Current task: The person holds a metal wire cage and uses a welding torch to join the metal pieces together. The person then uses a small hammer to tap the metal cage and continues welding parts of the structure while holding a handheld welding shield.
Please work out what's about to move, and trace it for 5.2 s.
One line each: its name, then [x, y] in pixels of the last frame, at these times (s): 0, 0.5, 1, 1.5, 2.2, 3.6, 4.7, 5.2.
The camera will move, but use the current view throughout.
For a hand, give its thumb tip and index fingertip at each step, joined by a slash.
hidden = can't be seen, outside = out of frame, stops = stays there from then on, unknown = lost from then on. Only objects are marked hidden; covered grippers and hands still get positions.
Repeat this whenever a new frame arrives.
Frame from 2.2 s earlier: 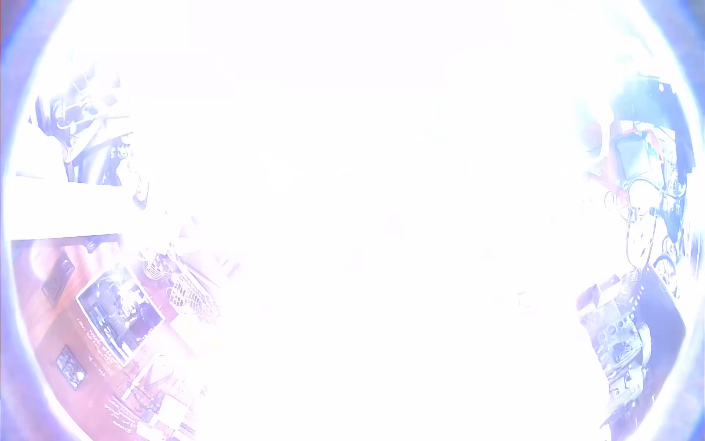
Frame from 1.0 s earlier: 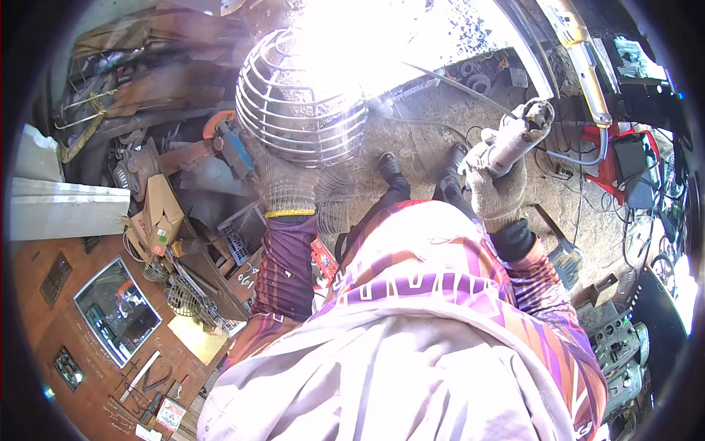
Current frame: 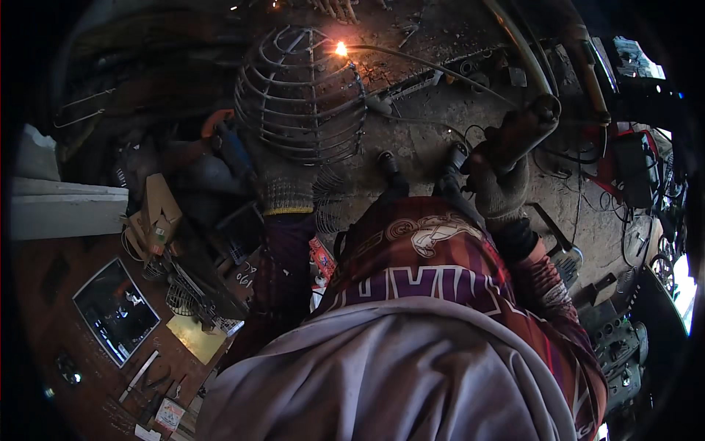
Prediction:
domed metal wire cage: [301, 96] [299, 96] [298, 100] [300, 96] [291, 94] [263, 82] [302, 84] [303, 85]
welding electrode holder with rod: [522, 132] [517, 133] [522, 135] [538, 136] [552, 158] [563, 186] [599, 272] hidden
left hand: [240, 125]/[274, 97] [240, 130]/[264, 105] [238, 123]/[269, 99] [239, 131]/[274, 102] [220, 131]/[259, 95] [183, 136]/[209, 99] [217, 88]/[255, 72] [233, 94]/[277, 81]
right hand: [476, 158]/[490, 131] [466, 157]/[481, 134] [471, 157]/[487, 134] [484, 159]/[498, 136] [503, 170]/[514, 146] [522, 190]/[535, 169] [563, 244]/[582, 238] unknown

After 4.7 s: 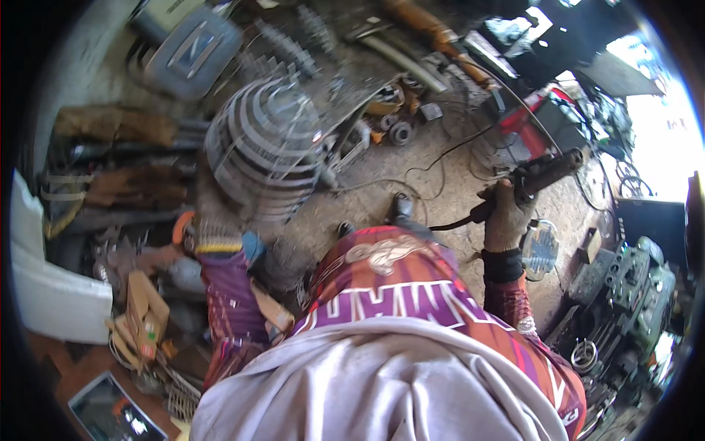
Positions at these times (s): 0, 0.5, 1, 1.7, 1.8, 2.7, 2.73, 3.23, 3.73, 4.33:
domed metal wire cage: [266, 148] [266, 150] [266, 158] [267, 168] [267, 175] [264, 187] [264, 186] [275, 185] [276, 182] [269, 183]
welding electrode holder with rod: [542, 174] [602, 80] [551, 13] [528, 21] [522, 19] hidden hidden hidden hidden hidden
small metal chipping hammer: [399, 42] [399, 42] [399, 42] [399, 42] [399, 42] [391, 43] [391, 41] [394, 28] [329, 146] [321, 144]
left hand: [203, 156]/[229, 144] [216, 158]/[245, 151] unknown
right hand: [502, 178]/[517, 169] [614, 87]/[600, 73] [566, 10]/[540, 5] [527, 23]/[523, 23] [527, 36]/[527, 35] [410, 58]/[413, 54] [410, 56]/[414, 52] [403, 71]/[400, 68] [350, 173]/[345, 158] [346, 172]/[341, 153]

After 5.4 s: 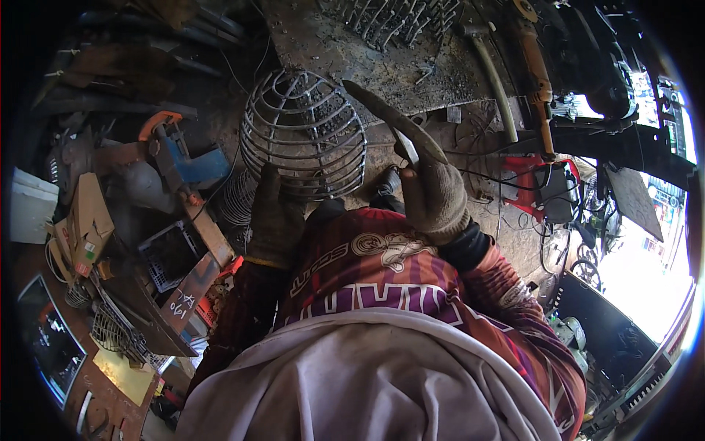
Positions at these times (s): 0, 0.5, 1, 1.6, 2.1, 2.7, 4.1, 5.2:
small metal chipping hammer: [403, 139] [389, 117] [381, 112] [372, 113] [370, 115] [438, 105] [426, 135] [428, 151]
left hand: [271, 170]/[287, 153] [277, 173]/[291, 162] [274, 171]/[291, 163] [269, 170]/[291, 158] [268, 171]/[291, 161] [273, 175]/[294, 162] stops
right hand: [404, 171]/[403, 145] [401, 164]/[399, 145] [399, 159]/[396, 140] [389, 160]/[394, 133] [402, 162]/[402, 128] [431, 159]/[430, 137] [424, 178]/[425, 152] [423, 188]/[426, 160]

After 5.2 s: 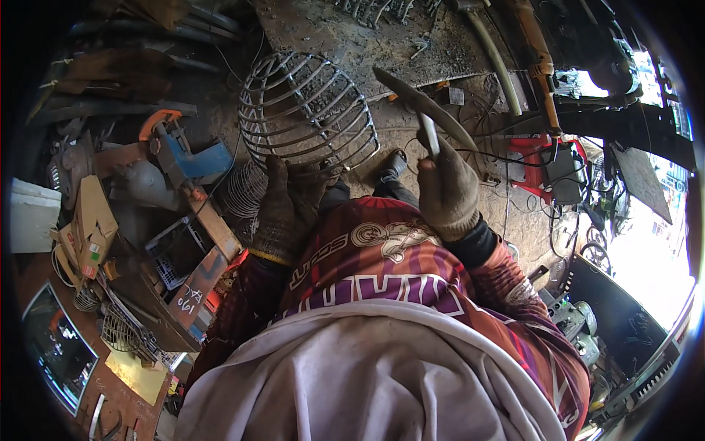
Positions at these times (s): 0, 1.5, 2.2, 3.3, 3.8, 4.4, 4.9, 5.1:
domed metal wire cage: [305, 112] [307, 112] [307, 106] [308, 104] [260, 117] [283, 100] [294, 92] [296, 91]
small metal chipping hammer: [427, 126] [435, 126] [405, 124] [418, 106] [396, 137] [402, 132] [393, 127] [397, 136]
left hand: [272, 160]/[294, 150] [271, 158]/[298, 154] [272, 155]/[303, 148] [270, 154]/[299, 151] [203, 155]/[217, 151] [228, 113]/[232, 104] [249, 100]/[245, 97] [252, 99]/[248, 96]
right hand: [424, 162]/[425, 133] [429, 164]/[425, 146] [418, 160]/[420, 135] [425, 151]/[418, 137] [414, 159]/[408, 135] [425, 158]/[421, 140] [414, 150]/[411, 132] [412, 153]/[410, 134]

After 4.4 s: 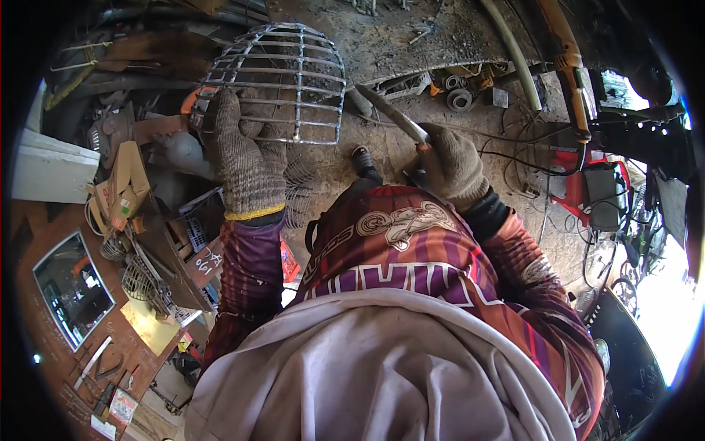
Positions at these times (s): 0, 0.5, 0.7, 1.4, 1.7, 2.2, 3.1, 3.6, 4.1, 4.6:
domed metal wire cage: [278, 85] [288, 77] [288, 77] [284, 77] [284, 77] [282, 77] [296, 80] [294, 79] stops
small metal chipping hammer: [401, 119] [395, 115] [398, 124] [394, 108] [399, 114] [407, 116] [415, 121] [409, 114] [415, 121] [400, 120]
left hand: [226, 96]/[233, 89] [241, 86]/[243, 82] [243, 84]/[246, 82] [251, 85]/[252, 78] [255, 85]/[255, 80] [248, 88]/[248, 81] [254, 114]/[259, 108] [251, 109]/[261, 98] [252, 105]/[262, 98] [250, 99]/[258, 93]
right hand: [423, 147]/[422, 129] [417, 140]/[416, 121] [413, 142]/[413, 122] [417, 137]/[416, 120] [418, 136]/[417, 117] [421, 136]/[418, 117] [426, 146]/[422, 129] [419, 147]/[420, 131] [418, 138]/[419, 119] [417, 135]/[414, 112]

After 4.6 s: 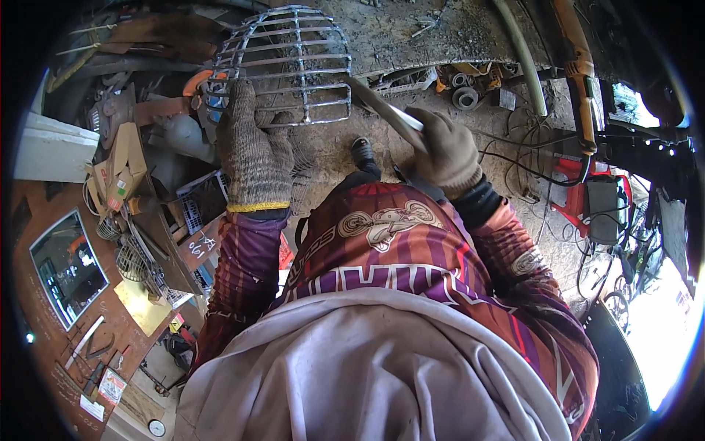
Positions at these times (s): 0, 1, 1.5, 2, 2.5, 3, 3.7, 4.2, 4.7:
small metal chipping hammer: [395, 115] [415, 83] [420, 82] [431, 98] [394, 93] [425, 101] [394, 99] [421, 91] [397, 99]
right hand: [412, 131]/[411, 107] [421, 119]/[417, 110] [421, 123]/[412, 117] [412, 129]/[405, 121] [402, 130]/[400, 122] [408, 129]/[408, 117] [400, 128]/[403, 113] [411, 126]/[411, 118] [414, 124]/[414, 108]

